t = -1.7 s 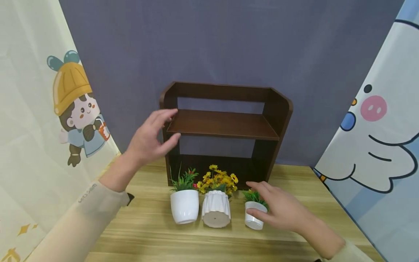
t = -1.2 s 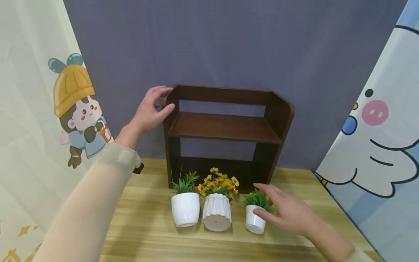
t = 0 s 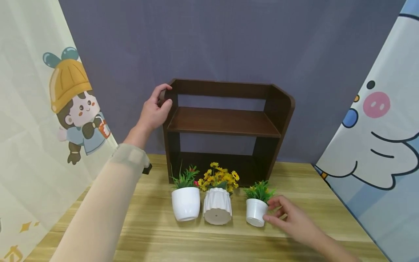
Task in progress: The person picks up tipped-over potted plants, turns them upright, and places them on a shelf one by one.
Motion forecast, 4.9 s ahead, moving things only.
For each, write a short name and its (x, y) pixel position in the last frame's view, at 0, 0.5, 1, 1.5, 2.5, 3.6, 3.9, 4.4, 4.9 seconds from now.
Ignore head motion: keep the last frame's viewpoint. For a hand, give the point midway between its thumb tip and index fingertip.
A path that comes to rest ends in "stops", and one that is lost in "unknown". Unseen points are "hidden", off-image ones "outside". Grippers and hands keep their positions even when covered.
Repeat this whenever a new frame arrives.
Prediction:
small white pot with green leaves and yellow flowers: (258, 204) (258, 204) (259, 203) (259, 202) (257, 200) (257, 198) (258, 197) (260, 195) (262, 196)

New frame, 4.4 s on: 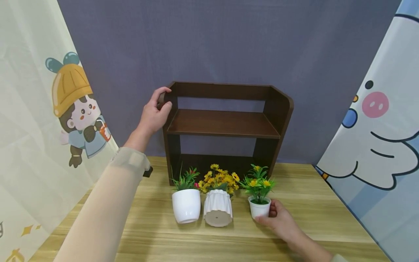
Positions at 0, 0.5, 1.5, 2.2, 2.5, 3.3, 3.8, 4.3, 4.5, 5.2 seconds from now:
small white pot with green leaves and yellow flowers: (259, 196) (261, 198) (261, 200) (261, 201) (261, 201) (261, 201) (261, 201) (262, 200) (261, 198) (265, 179)
right hand: (263, 212) (265, 211) (261, 215) (259, 216) (265, 213) (267, 212) (263, 211) (262, 212) (264, 209) (265, 194)

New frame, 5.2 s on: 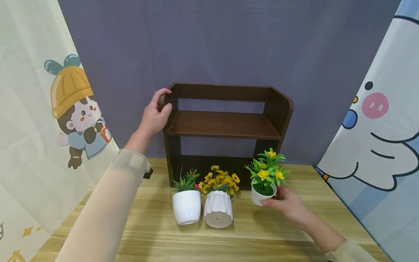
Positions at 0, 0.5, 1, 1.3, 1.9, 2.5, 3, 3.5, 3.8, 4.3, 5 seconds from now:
small white pot with green leaves and yellow flowers: (264, 180) (268, 164) (266, 147) (263, 138) (263, 119) (261, 110) (260, 106) stops
right hand: (265, 195) (268, 178) (266, 162) (264, 154) (263, 134) (260, 123) stops

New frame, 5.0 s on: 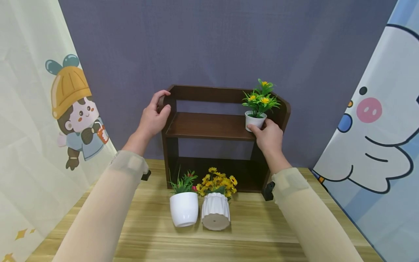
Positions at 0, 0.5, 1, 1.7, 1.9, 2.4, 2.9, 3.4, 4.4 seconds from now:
right hand: (257, 125) (257, 125) (266, 127) (264, 155) (260, 167) (247, 194) (233, 206) (227, 205) (217, 208)

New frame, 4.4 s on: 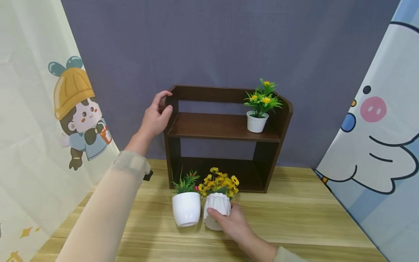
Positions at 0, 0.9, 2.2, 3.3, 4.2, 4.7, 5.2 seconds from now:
ribbed white pot with yellow daisies: (218, 199) (222, 196) (227, 194) (231, 198) (232, 196) stops
right hand: (219, 209) (225, 210) (232, 212) (237, 217) (239, 214) stops

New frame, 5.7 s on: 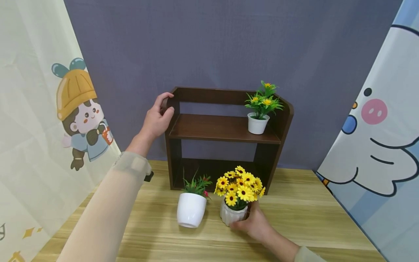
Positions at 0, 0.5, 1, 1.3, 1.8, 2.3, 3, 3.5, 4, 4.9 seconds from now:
ribbed white pot with yellow daisies: (236, 198) (236, 198) (236, 198) (235, 198) (235, 198) (236, 196) (241, 185) (243, 174) (241, 157) (236, 120)
right hand: (240, 212) (242, 214) (241, 212) (242, 213) (236, 216) (236, 211) (242, 199) (243, 189) (242, 172) (235, 136)

